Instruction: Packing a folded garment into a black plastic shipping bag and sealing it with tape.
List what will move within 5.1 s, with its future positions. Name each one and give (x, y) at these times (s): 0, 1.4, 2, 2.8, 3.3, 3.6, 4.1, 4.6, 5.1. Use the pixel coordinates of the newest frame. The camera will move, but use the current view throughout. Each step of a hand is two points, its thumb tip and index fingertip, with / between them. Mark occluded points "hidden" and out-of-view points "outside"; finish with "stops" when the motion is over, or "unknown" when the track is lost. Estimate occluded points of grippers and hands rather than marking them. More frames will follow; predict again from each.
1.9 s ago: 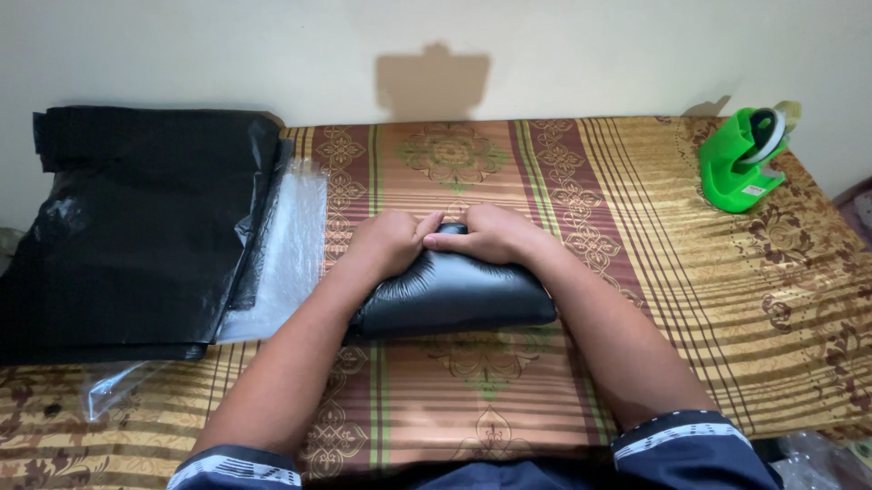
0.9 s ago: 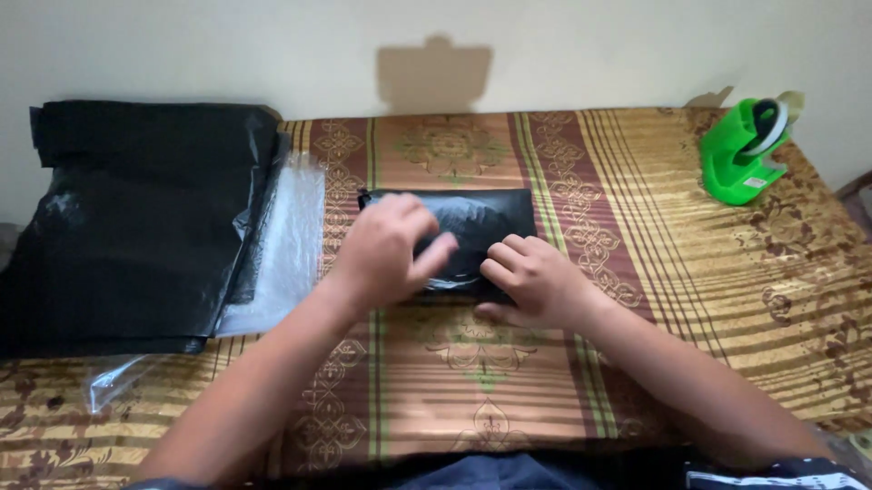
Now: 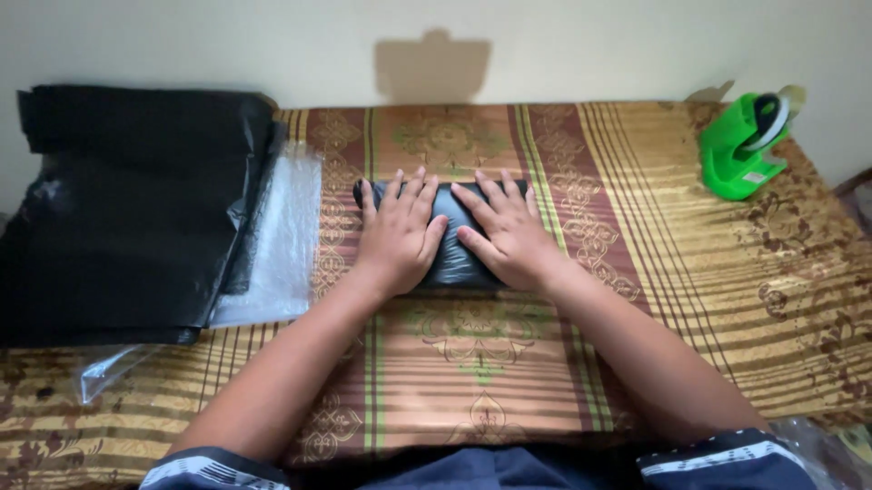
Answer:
left hand: (443, 220)/(434, 181) (442, 292)/(445, 245) (444, 292)/(445, 246) (442, 293)/(444, 246) (441, 291)/(446, 246) (441, 292)/(447, 246) (441, 291)/(447, 245) (435, 289)/(446, 247) (428, 298)/(451, 247)
right hand: (461, 233)/(453, 189) (483, 284)/(483, 273) (482, 289)/(480, 273) (482, 291)/(479, 273) (481, 291)/(480, 274) (481, 292)/(479, 275) (484, 288)/(478, 275) (490, 293)/(478, 272) (496, 284)/(487, 265)

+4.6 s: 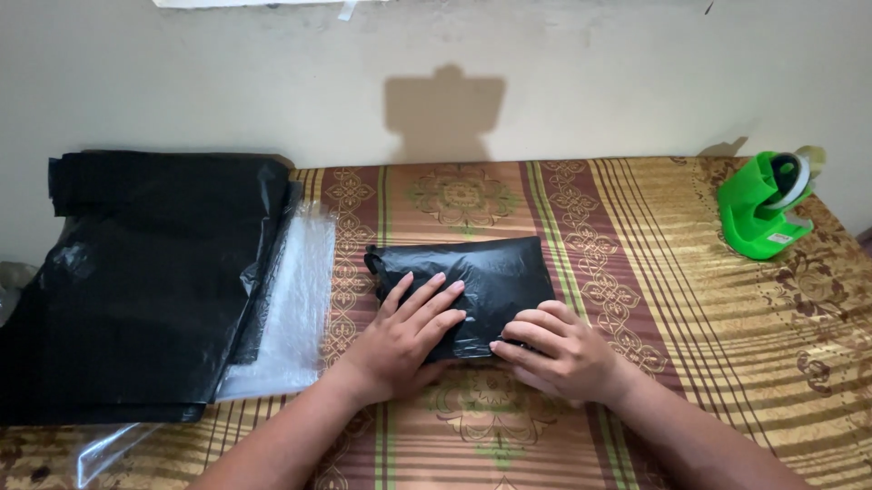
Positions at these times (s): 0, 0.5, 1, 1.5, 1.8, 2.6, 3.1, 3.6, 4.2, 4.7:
black plastic-wrapped package: (463, 297) (466, 295) (468, 297) (469, 291) (486, 276) (483, 306) (483, 317) (488, 312) (480, 281) (475, 280)
left hand: (448, 357)/(460, 312) (440, 367)/(464, 315) (394, 363)/(420, 340) (418, 355)/(415, 312) (411, 296)/(396, 249) (387, 277)/(381, 234) (416, 298)/(413, 273) (419, 285)/(420, 270) (432, 307)/(442, 291) (443, 315)/(442, 277)
right hand: (507, 364)/(494, 342) (513, 353)/(503, 332) (548, 351)/(545, 323) (556, 315)/(551, 304) (565, 264)/(559, 246) (562, 297)/(556, 255) (565, 289)/(563, 302) (585, 281)/(566, 274) (538, 324)/(543, 277) (538, 310)/(535, 295)

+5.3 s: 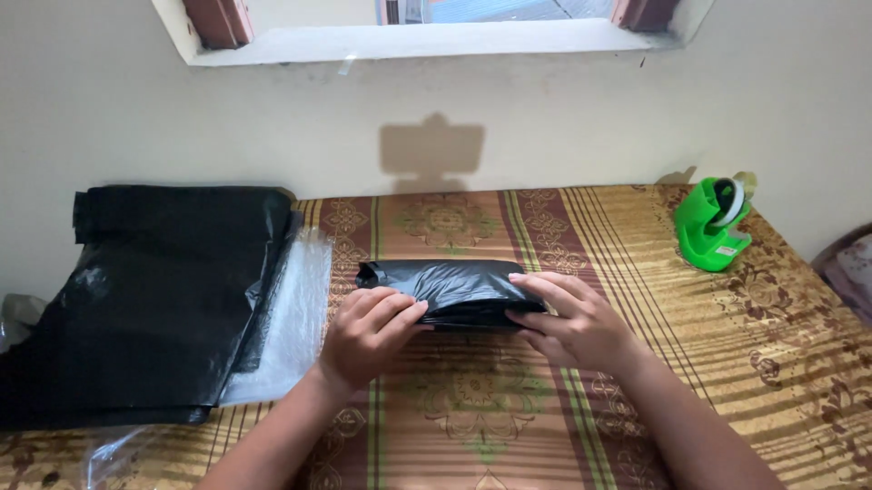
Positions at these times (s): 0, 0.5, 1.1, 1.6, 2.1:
black plastic-wrapped package: (451, 293) (447, 288) (456, 286) (459, 286) (473, 300)
left hand: (425, 320)/(425, 301) (426, 321)/(424, 304) (412, 317)/(419, 297) (406, 317)/(425, 305) (426, 348)/(447, 336)
right hand: (517, 327)/(522, 316) (530, 309)/(524, 307) (538, 307)/(538, 302) (545, 314)/(543, 289) (739, 218)/(770, 249)

